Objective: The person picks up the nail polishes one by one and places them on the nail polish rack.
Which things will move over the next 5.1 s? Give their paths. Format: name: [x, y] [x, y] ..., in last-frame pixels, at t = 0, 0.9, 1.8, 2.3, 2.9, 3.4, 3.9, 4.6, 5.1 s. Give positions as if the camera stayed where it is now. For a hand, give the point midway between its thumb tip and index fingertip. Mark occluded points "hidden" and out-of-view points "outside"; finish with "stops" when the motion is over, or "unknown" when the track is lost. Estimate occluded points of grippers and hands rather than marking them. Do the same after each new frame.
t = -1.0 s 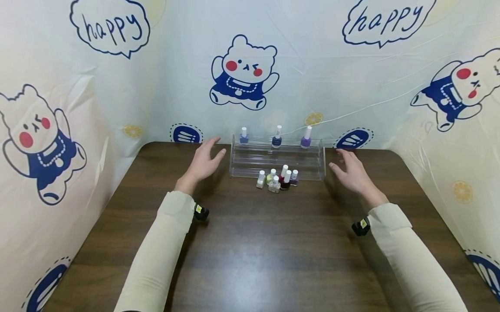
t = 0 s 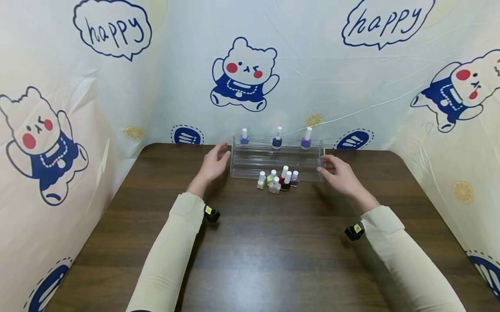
right hand: [313, 164] [297, 169] [287, 174] [286, 174] [287, 174] [289, 174] [291, 173] [293, 171] [295, 169]

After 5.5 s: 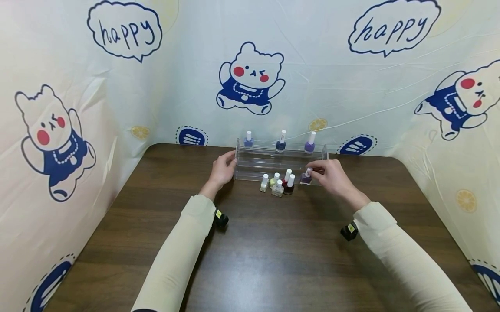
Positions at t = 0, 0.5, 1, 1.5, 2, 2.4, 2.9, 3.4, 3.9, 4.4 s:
dark purple nail polish bottle: [307, 178] [308, 175] [310, 172] [312, 166] [314, 160] [314, 158] [313, 157] [312, 158] stops
right hand: [300, 171] [302, 169] [304, 165] [307, 159] [309, 153] [309, 150] [308, 150] [307, 151] [306, 153] [306, 155]

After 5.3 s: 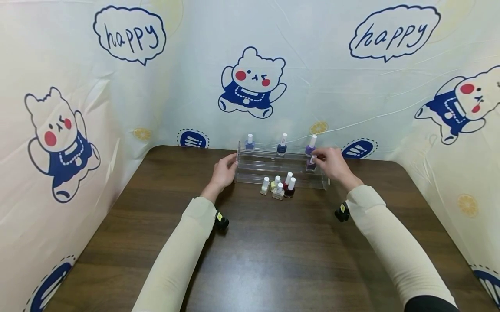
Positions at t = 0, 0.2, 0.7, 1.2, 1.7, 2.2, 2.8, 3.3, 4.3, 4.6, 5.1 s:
right hand: [305, 157] [305, 157] [305, 157] [306, 157] [311, 158] [312, 159] [309, 161] [306, 165] [297, 172] [295, 175] [291, 179]

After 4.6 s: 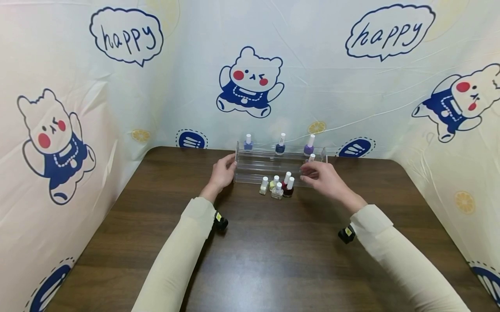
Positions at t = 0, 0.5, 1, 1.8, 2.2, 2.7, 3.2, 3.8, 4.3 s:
dark maroon nail polish bottle: [289, 188] [289, 188] [289, 188] [288, 188] [290, 189] [292, 189] [296, 187] [302, 181] [306, 178]
right hand: [293, 174] [290, 179] [285, 181] [283, 181] [284, 181] [287, 181] [291, 179] [298, 173] [302, 170]

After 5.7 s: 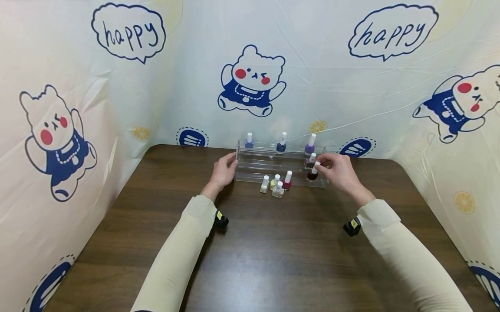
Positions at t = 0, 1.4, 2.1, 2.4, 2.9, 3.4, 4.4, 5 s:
right hand: [309, 165] [308, 166] [307, 166] [307, 166] [310, 167] [313, 169] [310, 174] [305, 175]

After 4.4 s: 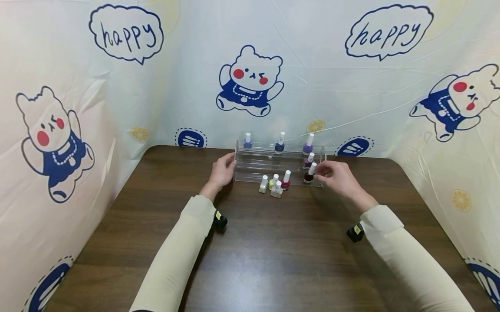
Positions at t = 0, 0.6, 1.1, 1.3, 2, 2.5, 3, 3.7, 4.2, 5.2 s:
red nail polish bottle: [285, 181] [285, 181] [285, 181] [285, 181] [285, 181] [285, 181] [285, 181] [286, 181] [288, 179] [289, 172]
right hand: [308, 174] [304, 175] [298, 175] [296, 175] [290, 174] [284, 174] [281, 175] [280, 174] [283, 170] [283, 164]

